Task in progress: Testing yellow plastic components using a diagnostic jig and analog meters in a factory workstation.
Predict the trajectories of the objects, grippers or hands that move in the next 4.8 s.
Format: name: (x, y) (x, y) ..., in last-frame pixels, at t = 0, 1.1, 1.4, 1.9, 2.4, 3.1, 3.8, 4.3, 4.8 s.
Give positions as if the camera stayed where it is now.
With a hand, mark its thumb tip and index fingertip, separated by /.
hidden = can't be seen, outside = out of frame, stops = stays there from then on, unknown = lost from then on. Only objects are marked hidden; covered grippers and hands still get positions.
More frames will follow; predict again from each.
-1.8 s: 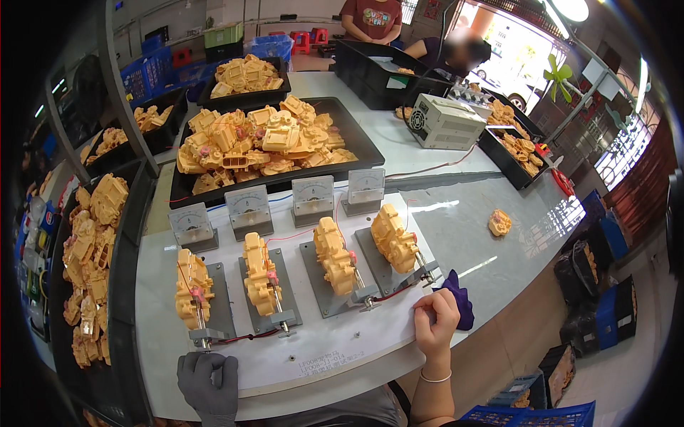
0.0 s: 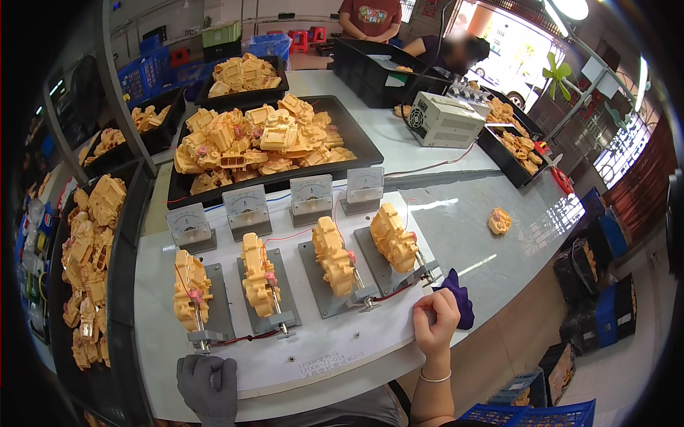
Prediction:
left hand: (226, 363)/(217, 370) (221, 366)/(214, 371) (215, 371)/(210, 375) (222, 368)/(212, 370) (217, 374)/(211, 372) (220, 379)/(211, 378) (256, 360)/(246, 362) (246, 357)/(233, 364) (246, 357)/(233, 364)

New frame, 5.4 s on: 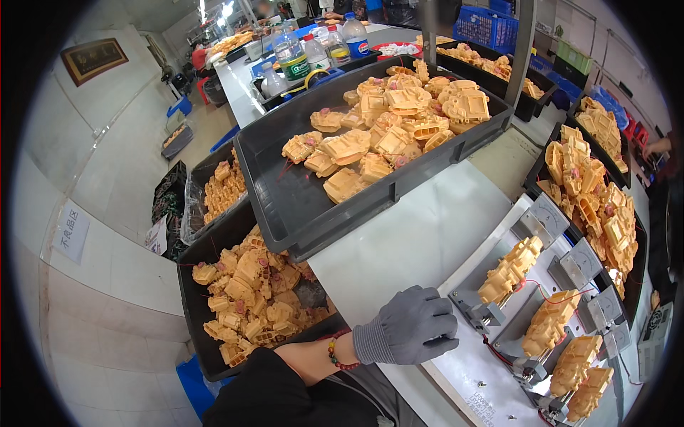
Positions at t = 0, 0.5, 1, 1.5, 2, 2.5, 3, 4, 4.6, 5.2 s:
left hand: (451, 339)/(440, 331) (471, 369)/(463, 363) (469, 384)/(468, 377) (426, 321)/(419, 320) (423, 322)/(416, 322) (422, 320)/(414, 321) (419, 321)/(412, 322) (416, 324)/(419, 321) (420, 324)/(418, 320) (422, 324)/(419, 320)
right hand: outside outside (501, 409)/(503, 415) stops

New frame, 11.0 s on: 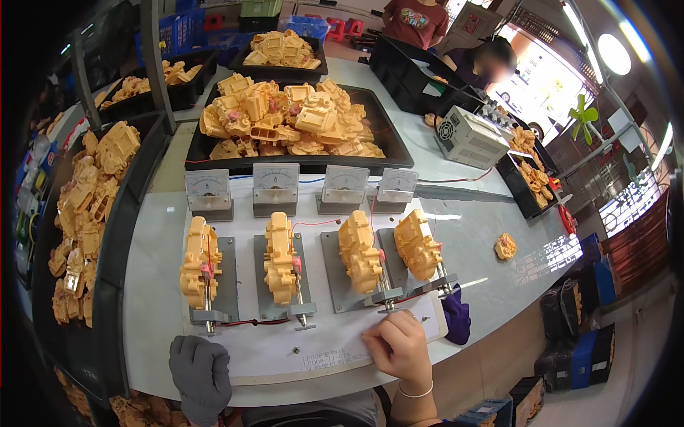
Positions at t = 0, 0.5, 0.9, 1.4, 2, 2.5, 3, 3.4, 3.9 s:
left hand: (223, 356)/(219, 354) (224, 357)/(219, 355) (222, 357)/(218, 355) (224, 356)/(219, 354) (213, 364)/(210, 360) (293, 356)/(290, 350) stops

